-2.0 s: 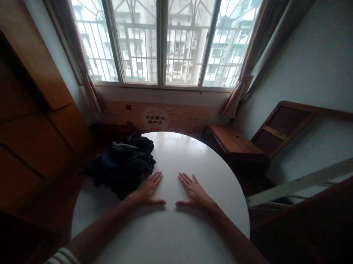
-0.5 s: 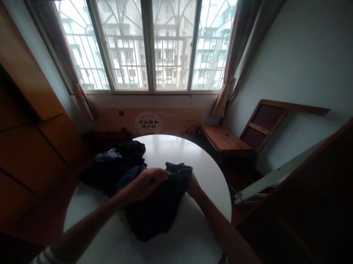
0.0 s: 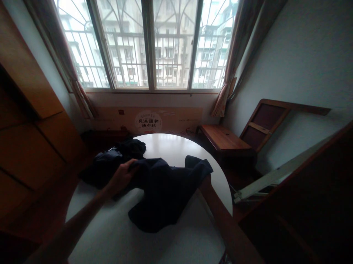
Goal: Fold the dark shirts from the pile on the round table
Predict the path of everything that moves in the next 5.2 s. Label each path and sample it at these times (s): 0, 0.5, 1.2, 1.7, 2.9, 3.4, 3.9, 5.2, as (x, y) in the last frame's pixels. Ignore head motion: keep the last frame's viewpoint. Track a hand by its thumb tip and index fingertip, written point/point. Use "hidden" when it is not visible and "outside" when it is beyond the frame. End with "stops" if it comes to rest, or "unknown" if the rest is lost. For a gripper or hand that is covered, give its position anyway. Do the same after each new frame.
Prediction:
navy short-sleeved button shirt: (164, 191) (161, 184) (158, 183) (156, 159) (169, 202) (172, 195) (170, 191) (168, 199)
left hand: (139, 166)/(142, 164) (139, 168)/(143, 166) (124, 181)/(134, 173) (118, 135)/(119, 133) (165, 175)/(163, 169) (172, 159)/(169, 153) (173, 161)/(172, 155) unknown

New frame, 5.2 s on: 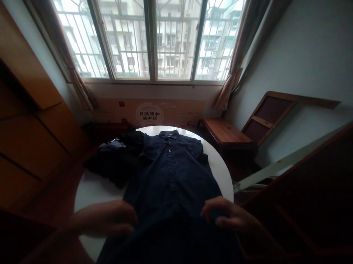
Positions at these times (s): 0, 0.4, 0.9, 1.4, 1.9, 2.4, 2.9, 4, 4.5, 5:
navy short-sleeved button shirt: (172, 187) (172, 184) (173, 179) (177, 181) (174, 181) (172, 183) (173, 183) (179, 180) stops
right hand: (208, 217)/(200, 211) (177, 154)/(177, 148) (183, 145)/(183, 142) (211, 147)/(210, 144) (198, 221)/(204, 198) (205, 231)/(200, 232) (194, 227)/(189, 217) (210, 147)/(213, 148) unknown

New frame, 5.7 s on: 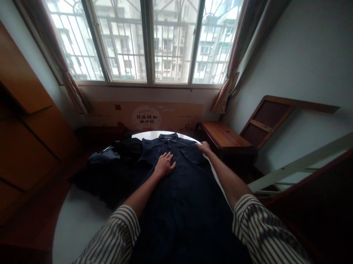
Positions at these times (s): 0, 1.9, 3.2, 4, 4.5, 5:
navy short-sleeved button shirt: (178, 192) (173, 192) (171, 190) (174, 203) (172, 206) (174, 203)
left hand: (175, 163)/(173, 155) (129, 144)/(130, 142) (147, 140)/(146, 136) outside/(118, 263) (100, 256)/(109, 240) (143, 149)/(144, 148)

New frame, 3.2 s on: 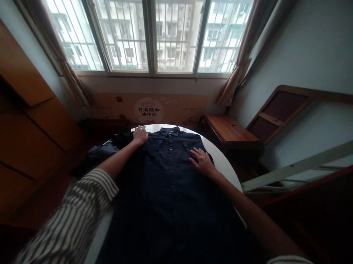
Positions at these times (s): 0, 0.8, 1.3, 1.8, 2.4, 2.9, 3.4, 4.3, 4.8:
navy short-sleeved button shirt: (172, 185) (174, 201) (172, 205) (174, 201) (174, 193) (181, 193) (201, 200) (203, 201) (184, 191)
left hand: (148, 134)/(146, 130) (97, 263)/(117, 256) (99, 249)/(108, 233) (143, 144)/(144, 142) (144, 139)/(146, 138) (150, 133)/(151, 132) (203, 127)/(200, 124) (178, 144)/(174, 141) (159, 140)/(155, 136)
right hand: (190, 161)/(188, 154) (243, 249)/(247, 232) (232, 253)/(234, 236) outside outside (145, 240)/(138, 216) outside/(253, 255) (247, 249)/(249, 233) unknown

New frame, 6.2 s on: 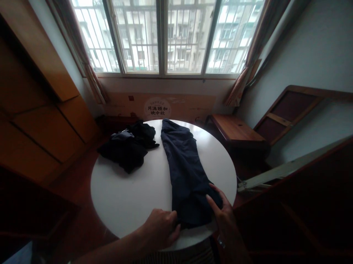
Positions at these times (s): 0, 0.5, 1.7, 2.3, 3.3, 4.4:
navy short-sleeved button shirt: (186, 170) (178, 174) (177, 169) (176, 175) (176, 174) (178, 169)
left hand: (177, 229)/(173, 228) (142, 236)/(137, 237) (174, 135)/(172, 130) (175, 135)/(173, 130) (163, 173)/(172, 175) (145, 213)/(155, 209)
right hand: (208, 194)/(210, 184) (208, 195)/(205, 192) (161, 169)/(160, 155) (165, 169)/(160, 161) (203, 249)/(191, 220) (211, 219)/(200, 212)

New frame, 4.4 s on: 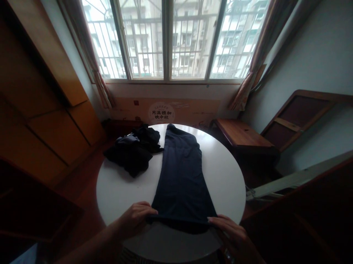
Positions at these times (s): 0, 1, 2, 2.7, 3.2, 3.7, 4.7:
left hand: (150, 220)/(160, 216) (152, 222)/(160, 216) (172, 187)/(166, 195) (184, 182)/(180, 185) stops
right hand: (219, 230)/(207, 222) (218, 230)/(209, 222) (200, 209)/(189, 202) (192, 194)/(183, 189) stops

